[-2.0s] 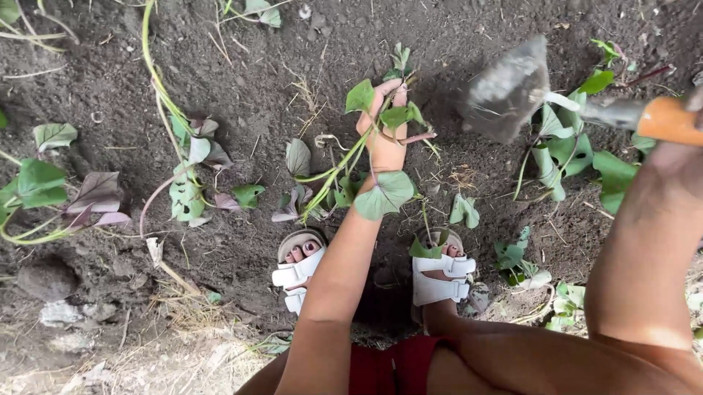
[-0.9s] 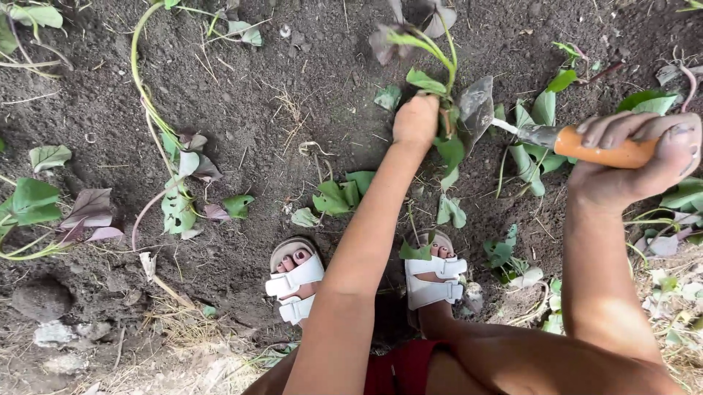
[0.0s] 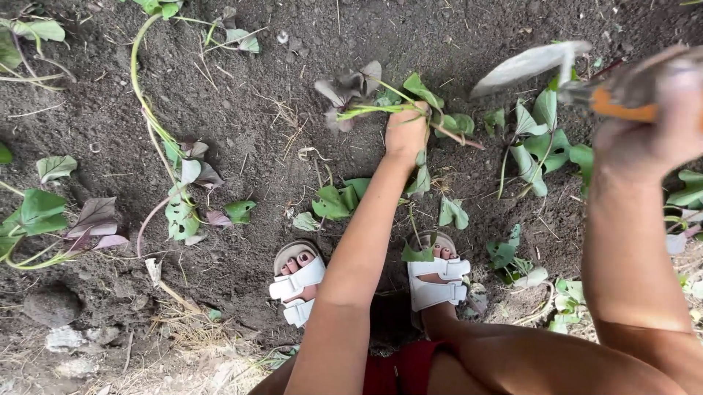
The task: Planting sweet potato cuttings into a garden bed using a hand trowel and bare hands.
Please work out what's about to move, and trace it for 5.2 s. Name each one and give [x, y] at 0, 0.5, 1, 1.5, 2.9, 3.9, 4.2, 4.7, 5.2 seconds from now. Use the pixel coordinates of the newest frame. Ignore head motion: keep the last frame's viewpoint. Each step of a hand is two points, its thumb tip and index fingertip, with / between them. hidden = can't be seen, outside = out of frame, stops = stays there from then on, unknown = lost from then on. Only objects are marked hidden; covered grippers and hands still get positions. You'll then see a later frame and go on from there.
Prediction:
hand trowel with orange handle: [573, 90] [532, 83] [523, 32] [470, 107] [571, 24] [494, 192] [508, 170] [491, 213] [477, 188]
sweet potato cutting with green and purple leaves: [404, 106] [405, 112] [406, 114] [411, 125] [410, 75] [434, 44] [455, 57] [458, 62] [453, 57]
left hand: [419, 115]/[426, 120] [423, 105]/[428, 119] [423, 111]/[429, 122] [420, 118]/[427, 124] [442, 98]/[436, 104] [433, 84]/[435, 96] [471, 91]/[451, 72] [476, 89]/[440, 94] [456, 90]/[446, 90]
right hand: [671, 81]/[656, 92] [595, 60]/[602, 76] [609, 29]/[605, 50] [505, 111]/[514, 120] [571, 9]/[590, 13] [523, 258]/[521, 250] [527, 203]/[533, 207] [522, 293]/[516, 287] [501, 231]/[505, 228]

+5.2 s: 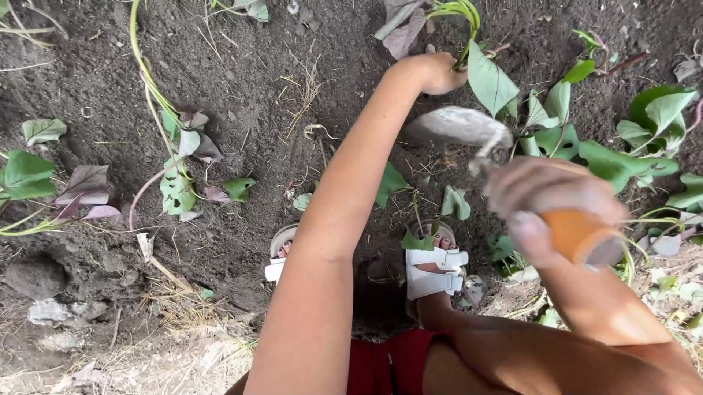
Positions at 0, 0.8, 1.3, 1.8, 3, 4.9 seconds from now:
hand trowel with orange handle: [494, 173] [418, 210] [520, 164] [552, 158] outside [513, 102]
sweet potato cutting with green and purple leaves: [467, 42] [463, 43] [464, 40] [467, 43] [425, 108] [443, 130]
left hand: [468, 76]/[456, 77] [481, 73]/[447, 60] [488, 70]/[449, 54] [490, 76]/[454, 70] [447, 109]/[443, 81] [447, 121]/[450, 94]
right hand: [517, 219]/[521, 216] [385, 276]/[405, 270] [590, 167]/[596, 181] [614, 140]/[634, 151] outside [560, 139]/[532, 146]

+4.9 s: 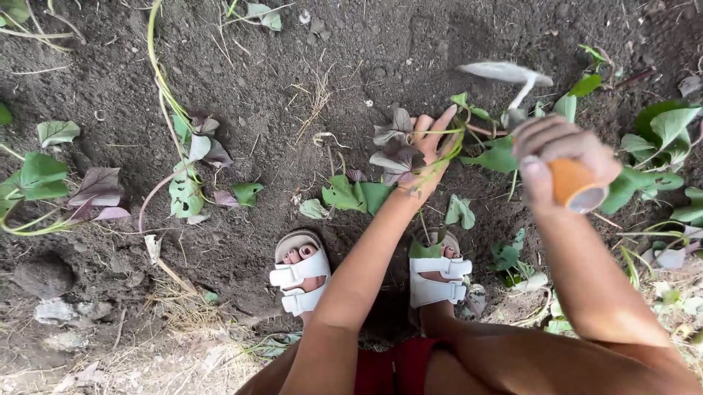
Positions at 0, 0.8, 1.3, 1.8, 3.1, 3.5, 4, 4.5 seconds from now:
hand trowel with orange handle: [518, 118] [614, 90] [503, 103] hidden [558, 29] stops
sweet potato cutting with green and purple leaves: [448, 143] [445, 131] [442, 131] [443, 132] [418, 121] [422, 113] [429, 95] [470, 86]
left hand: [453, 134]/[455, 108] [455, 131]/[450, 109] [448, 134]/[451, 108] [446, 132]/[451, 107] [432, 111]/[449, 78] [431, 114]/[446, 74] [435, 112]/[434, 72] [465, 106]/[438, 80]
right hand: [564, 157]/[537, 161] outside/[681, 117] [516, 136]/[525, 149] unknown

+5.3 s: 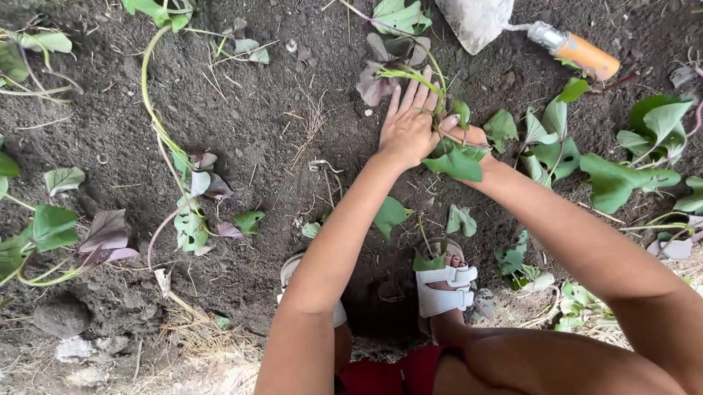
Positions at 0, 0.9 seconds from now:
left hand: [458, 120]/[437, 83] [445, 164]/[420, 102]
right hand: [432, 137]/[445, 127] [447, 163]/[444, 146]

